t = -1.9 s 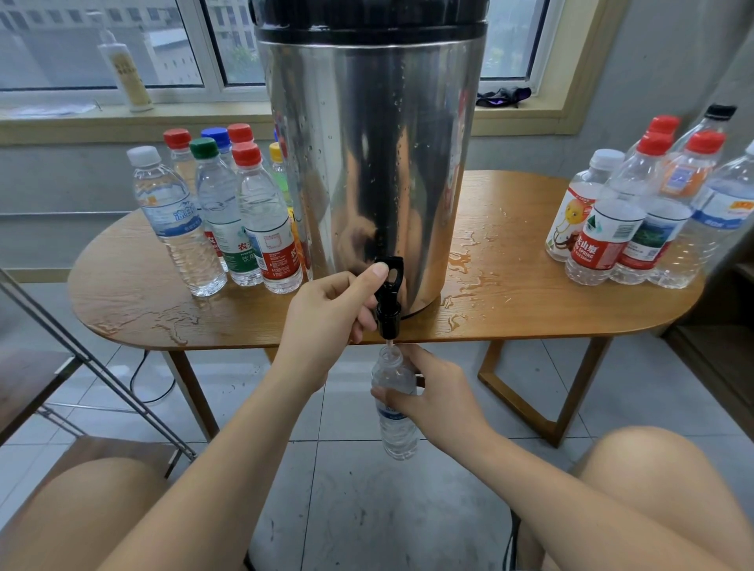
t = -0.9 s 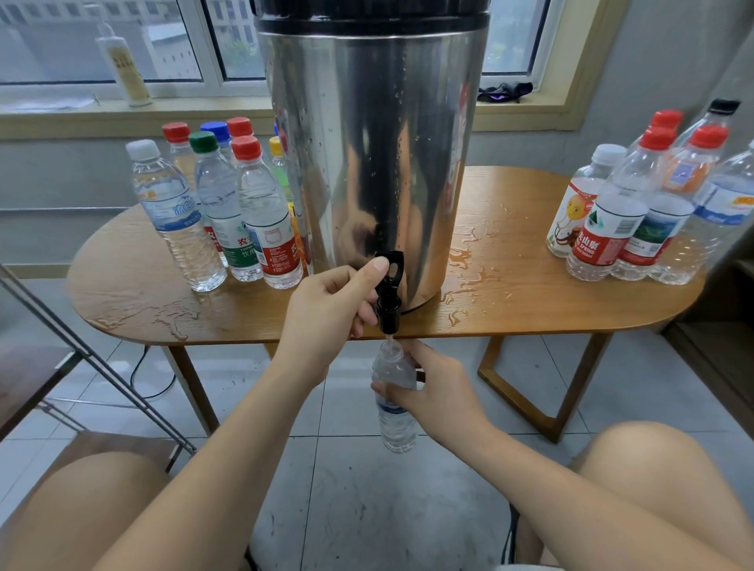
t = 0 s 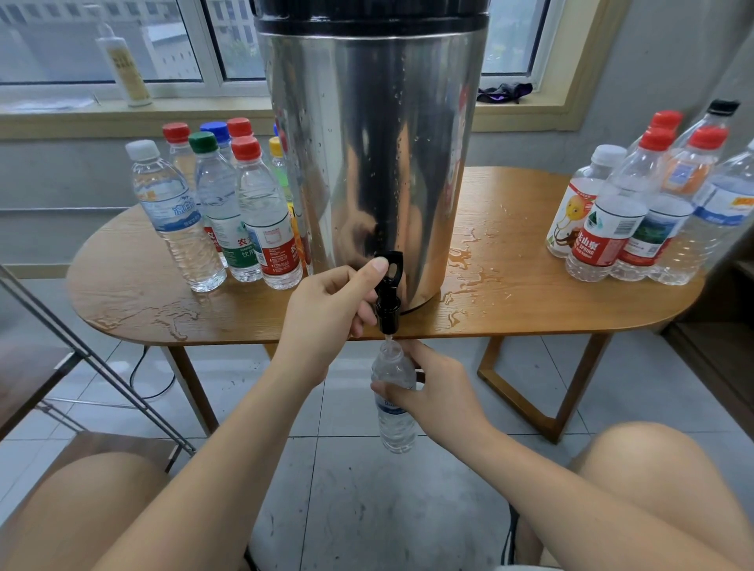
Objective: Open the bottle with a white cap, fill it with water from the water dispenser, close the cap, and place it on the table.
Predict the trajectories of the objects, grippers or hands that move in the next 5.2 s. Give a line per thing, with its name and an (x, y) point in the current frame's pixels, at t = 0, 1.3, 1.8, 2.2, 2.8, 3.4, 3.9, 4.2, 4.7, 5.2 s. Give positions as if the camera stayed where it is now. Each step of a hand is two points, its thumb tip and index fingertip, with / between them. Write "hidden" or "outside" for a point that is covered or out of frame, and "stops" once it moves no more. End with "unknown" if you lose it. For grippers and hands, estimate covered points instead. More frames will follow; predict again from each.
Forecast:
clear bottle with blue label: (395, 396) (395, 396) (395, 396) (392, 399) (389, 406) (380, 416) (379, 416) (380, 415) (378, 416) (385, 408)
white bottle cap: hidden hidden hidden (326, 326) (357, 340) (382, 360) (381, 360) (383, 363) (383, 368) (395, 356)
left hand: (379, 258)/(376, 300) (376, 260)/(375, 300) (371, 278)/(364, 299) (320, 311)/(313, 295) (362, 351)/(357, 336) (394, 374)/(386, 350) (398, 376)/(387, 345) (387, 373)/(389, 350) (391, 377)/(384, 345) (365, 373)/(362, 344)
right hand: (374, 382)/(389, 343) (375, 379)/(389, 344) (375, 378)/(389, 345) (374, 381)/(386, 349) (374, 388)/(382, 355) (364, 397)/(389, 331) (363, 395)/(390, 330) (364, 397)/(393, 329) (362, 402)/(386, 331) (375, 390)/(393, 333)

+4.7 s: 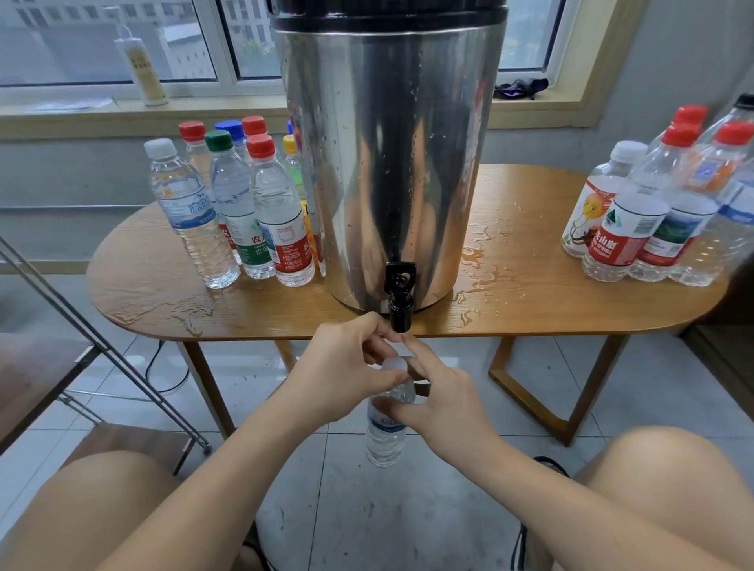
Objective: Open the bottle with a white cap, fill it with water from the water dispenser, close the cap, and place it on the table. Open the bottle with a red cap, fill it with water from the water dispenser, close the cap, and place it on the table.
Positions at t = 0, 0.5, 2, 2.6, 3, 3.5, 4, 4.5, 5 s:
clear bottle with blue label: (389, 414) (397, 407) (259, 254) (247, 233) stops
white bottle cap: (395, 366) (407, 355) (226, 172) (224, 159) stops
clear bottle with red and white label: (631, 211) (631, 211) (631, 211) (631, 211) (631, 211) (631, 211) (631, 211) (633, 219) (557, 235)
red bottle cap: (679, 135) (679, 135) (679, 135) (679, 135) (679, 135) (679, 135) (679, 135) (667, 139) (595, 138)
left hand: (403, 376)/(396, 343) (376, 371)/(373, 342) (276, 264)/(244, 237) (266, 239)/(228, 214) (275, 253)/(218, 224) (372, 310)/(348, 289) (391, 357)/(379, 340) (395, 367)/(383, 347) (394, 363)/(383, 343)
right hand: (374, 400)/(398, 329) (386, 388)/(405, 332) (310, 301)/(324, 261) (335, 287)/(343, 256) (393, 269)/(402, 237) (568, 216)/(583, 193) (658, 154)/(709, 133) (627, 176)/(674, 159) (553, 192)/(589, 163)

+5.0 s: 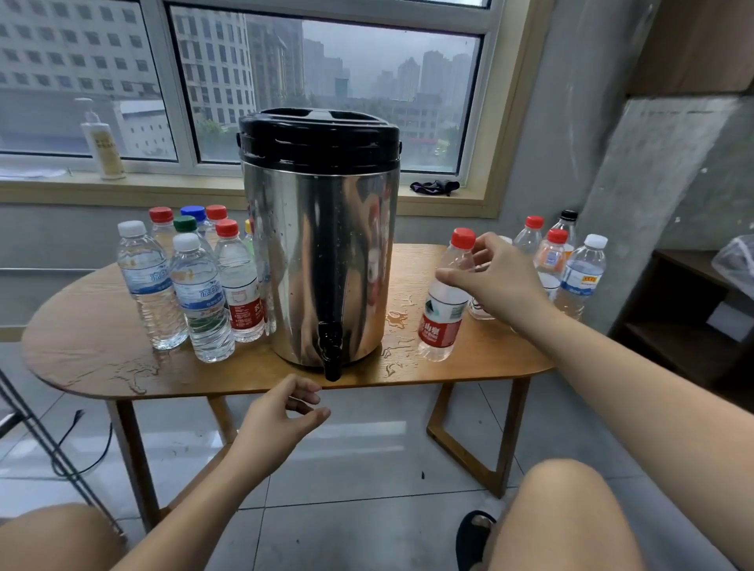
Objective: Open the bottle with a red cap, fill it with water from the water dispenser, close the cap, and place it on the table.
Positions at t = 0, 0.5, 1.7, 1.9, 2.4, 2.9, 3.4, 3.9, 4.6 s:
clear bottle with red and white label: (445, 301) (355, 424) (350, 480) (354, 479) (354, 470) (351, 465) (350, 451) (347, 443) (343, 438)
red bottle cap: (463, 238) (362, 355) (316, 415) (311, 419) (318, 413) (302, 402) (281, 376) hidden hidden
left hand: (328, 410)/(319, 392) (322, 400)/(313, 391) (328, 413)/(318, 413) (330, 411)/(310, 420) (331, 418)/(328, 397) (320, 411)/(313, 394) (297, 385)/(285, 368) (313, 348)/(310, 341) (325, 310)/(322, 340)
right hand: (438, 272)/(462, 253) (345, 398)/(360, 371) (315, 459)/(329, 431) (315, 463)/(329, 430) (321, 455)/(331, 423) (316, 454)/(329, 421) (323, 433)/(341, 404) (323, 425)/(344, 400) (322, 420)/(342, 400)

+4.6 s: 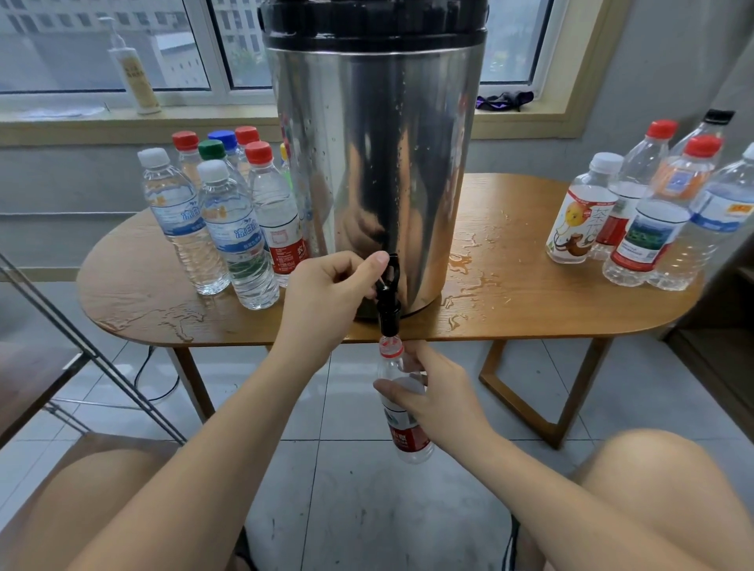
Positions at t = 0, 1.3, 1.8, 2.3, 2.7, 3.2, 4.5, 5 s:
left hand: (379, 253)/(376, 290) (379, 260)/(375, 300) (379, 264)/(379, 299) (378, 273)/(374, 303) (378, 274)/(377, 303) (378, 274)/(376, 302) (365, 265)/(376, 296) (366, 265)/(375, 295)

